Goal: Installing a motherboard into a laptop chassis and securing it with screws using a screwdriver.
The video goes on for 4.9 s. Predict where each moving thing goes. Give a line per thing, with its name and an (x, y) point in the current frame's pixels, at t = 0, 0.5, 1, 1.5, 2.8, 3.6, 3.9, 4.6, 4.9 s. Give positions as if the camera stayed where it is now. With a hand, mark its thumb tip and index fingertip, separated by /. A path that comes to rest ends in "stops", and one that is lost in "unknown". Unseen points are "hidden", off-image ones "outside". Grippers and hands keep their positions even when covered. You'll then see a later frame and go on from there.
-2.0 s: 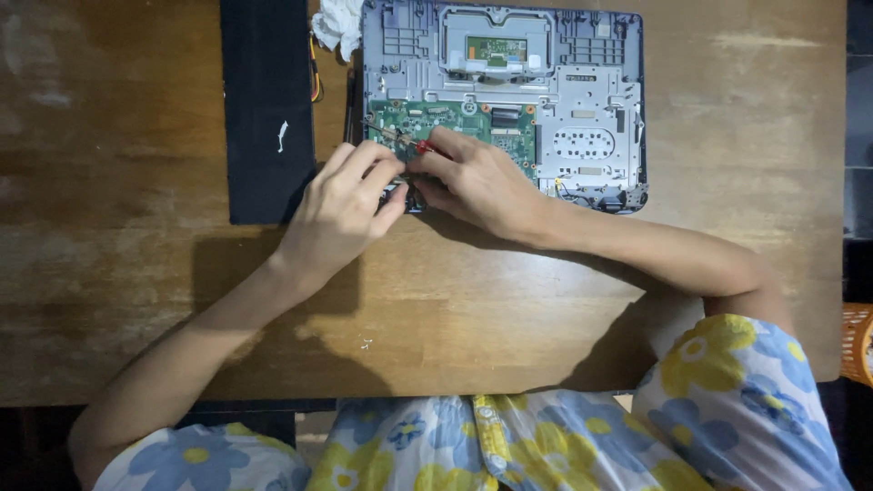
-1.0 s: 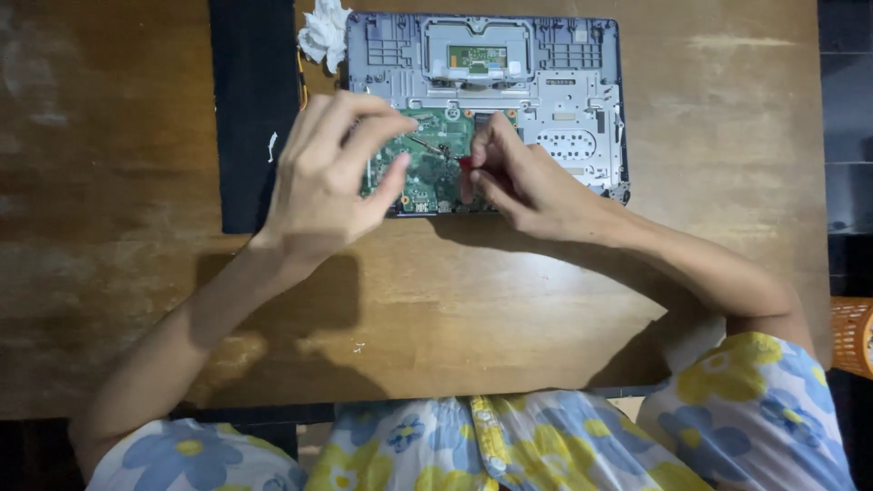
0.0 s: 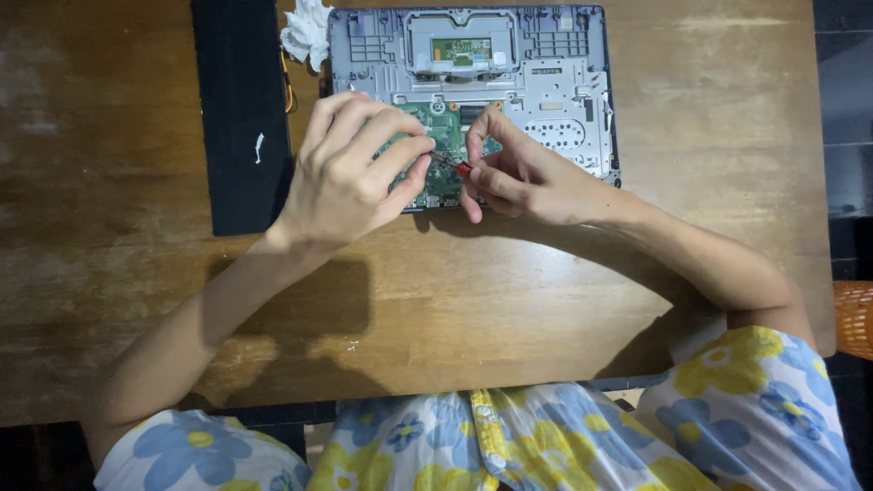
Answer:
red-handled screwdriver: (465, 169) (466, 170) (465, 167) (467, 170) (495, 139) (490, 140) (484, 145) (432, 174) (414, 176)
left hand: (428, 150)/(425, 147) (424, 146)/(429, 145) (432, 137)/(438, 149) (439, 156)/(441, 154) (412, 122)/(422, 121) (415, 137)/(415, 138) (404, 159)/(405, 125) (394, 189)/(410, 100) (392, 187)/(409, 106)
right hand: (472, 176)/(461, 165) (471, 168)/(476, 165) (472, 162)/(474, 157) (475, 170)/(465, 151) (497, 141)/(480, 130) (491, 145)/(482, 135) (470, 153)/(466, 147) (436, 181)/(428, 171) (419, 177)/(419, 174)

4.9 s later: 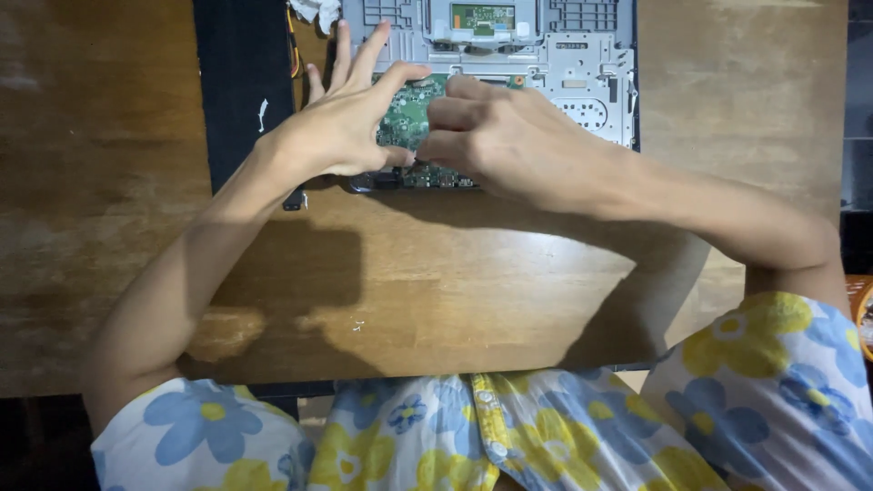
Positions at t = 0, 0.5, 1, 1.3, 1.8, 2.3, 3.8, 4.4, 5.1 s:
red-handled screwdriver: (432, 153) (425, 146) (421, 143) (418, 149) (415, 143) (415, 150) (421, 161) (416, 155) (412, 150)
left hand: (404, 164)/(426, 77) (396, 162)/(426, 76) (351, 149)/(427, 82) (335, 145)/(427, 81) (398, 166)/(426, 81) stops
right hand: (438, 154)/(438, 150) (458, 137)/(430, 153) (442, 147)/(380, 147) (428, 150)/(390, 142) (427, 132)/(425, 142) (453, 129)/(431, 145) (421, 177)/(417, 150) (443, 138)/(435, 149) (424, 153)/(393, 146)

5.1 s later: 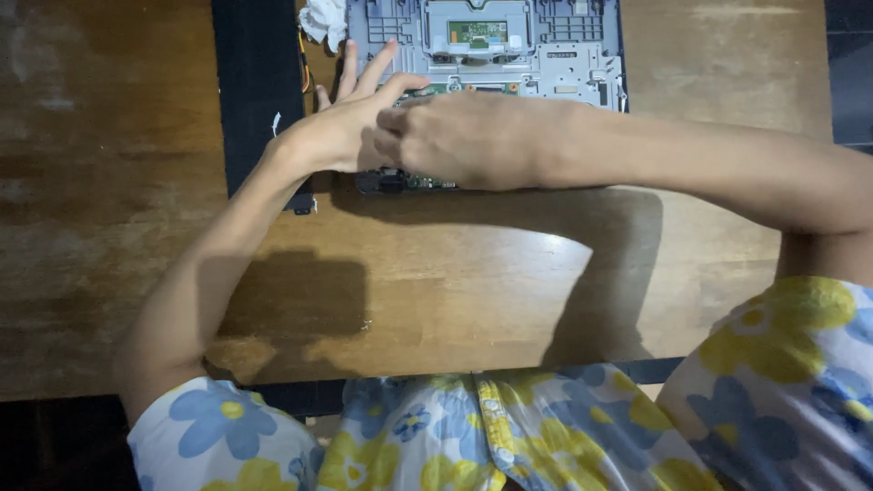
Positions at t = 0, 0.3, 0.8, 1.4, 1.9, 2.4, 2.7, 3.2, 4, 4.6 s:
left hand: (400, 169)/(424, 91) (330, 147)/(427, 86) (418, 162)/(423, 83) (421, 161)/(420, 114) (429, 181)/(412, 159) (424, 152)/(414, 145) (416, 150)/(412, 132) (415, 166)/(420, 140) (416, 153)/(412, 126) (424, 156)/(405, 96)
right hand: (424, 155)/(395, 150) (450, 152)/(445, 155) (428, 132)/(382, 122) (431, 123)/(400, 129) (422, 130)/(411, 130) (384, 161)/(414, 114) (378, 162)/(423, 125) (386, 173)/(398, 122) (433, 121)/(376, 117) (416, 129)/(416, 121)

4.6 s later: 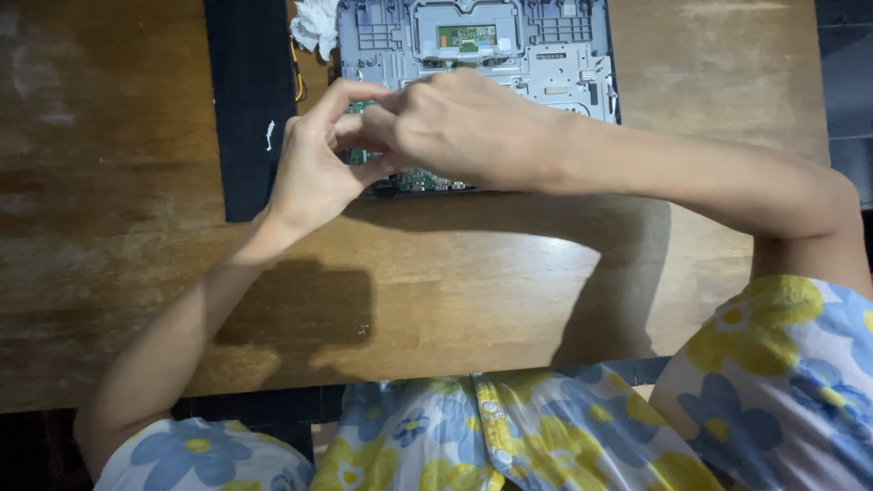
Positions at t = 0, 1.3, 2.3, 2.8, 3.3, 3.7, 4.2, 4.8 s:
red-handled screwdriver: (404, 153) (404, 152) (488, 110) (493, 120) (494, 128) (495, 125) (497, 131) (512, 115)
left hand: (413, 161)/(392, 102) (412, 175)/(398, 69) (423, 128)/(435, 122) (453, 144)/(457, 132) (455, 144)/(459, 141) (464, 154)/(457, 145) (457, 147)/(460, 149) (434, 127)/(445, 121)
right hand: (405, 134)/(404, 127) (399, 168)/(402, 135) (507, 108)/(506, 92) (513, 119)/(509, 103) (513, 128)/(507, 111) (515, 126)/(508, 107) (514, 137)/(508, 119) (532, 127)/(533, 112)

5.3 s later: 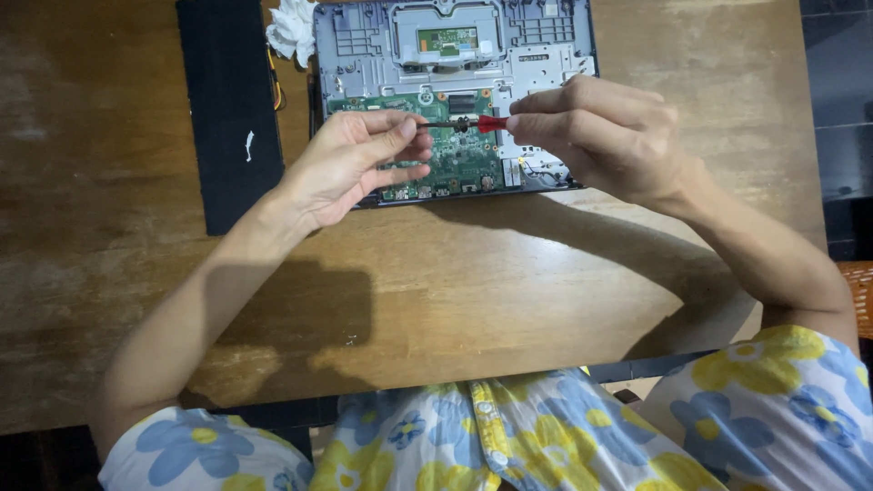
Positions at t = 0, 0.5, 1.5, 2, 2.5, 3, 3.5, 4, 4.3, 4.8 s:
red-handled screwdriver: (492, 124) (495, 126) (475, 162) (468, 171) (464, 162) (460, 157) (470, 164) (470, 164) (482, 159) (469, 172)
left hand: (413, 129)/(428, 129) (422, 133)/(433, 127) (452, 182)/(451, 89) (451, 181)/(453, 90) (466, 178)/(456, 87) (460, 176)/(454, 85) (454, 179)/(453, 92) (458, 187)/(453, 100) (459, 180)/(454, 97) (462, 182)/(452, 97)
right hand: (517, 130)/(514, 124) (513, 138)/(515, 125) (478, 159)/(480, 154) (464, 172)/(503, 158) (454, 170)/(482, 152) (447, 167)/(454, 156) (461, 179)/(486, 147) (467, 163)/(474, 143) (480, 161)/(497, 148) (466, 171)/(479, 161)

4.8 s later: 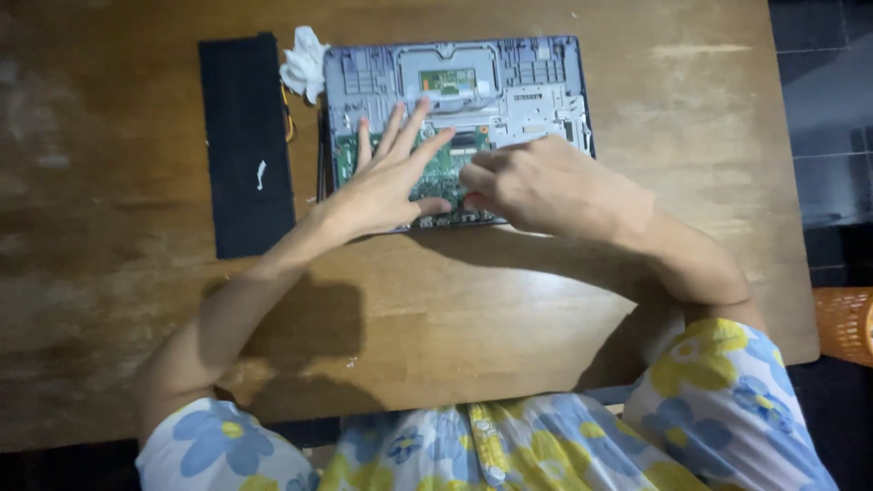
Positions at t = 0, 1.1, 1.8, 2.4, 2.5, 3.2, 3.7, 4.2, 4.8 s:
red-handled screwdriver: (472, 202) (533, 125) (524, 131) (520, 133) (518, 134) (512, 139) (506, 143) (529, 124) (528, 125)
left hand: (465, 209)/(456, 129) (481, 161)/(479, 129) (484, 143)/(477, 141) (479, 141)/(475, 143) (481, 143)/(474, 140) (488, 137)/(487, 130) (484, 132)/(476, 133) (454, 114)/(462, 111) (455, 115)/(464, 119)
right hand: (469, 201)/(481, 192) (540, 116)/(538, 124) (535, 105)/(534, 137) (533, 103)/(534, 138) (527, 112)/(539, 140) (516, 124)/(532, 139) (504, 147)/(522, 146) (534, 128)/(550, 132) (534, 129)/(548, 137)

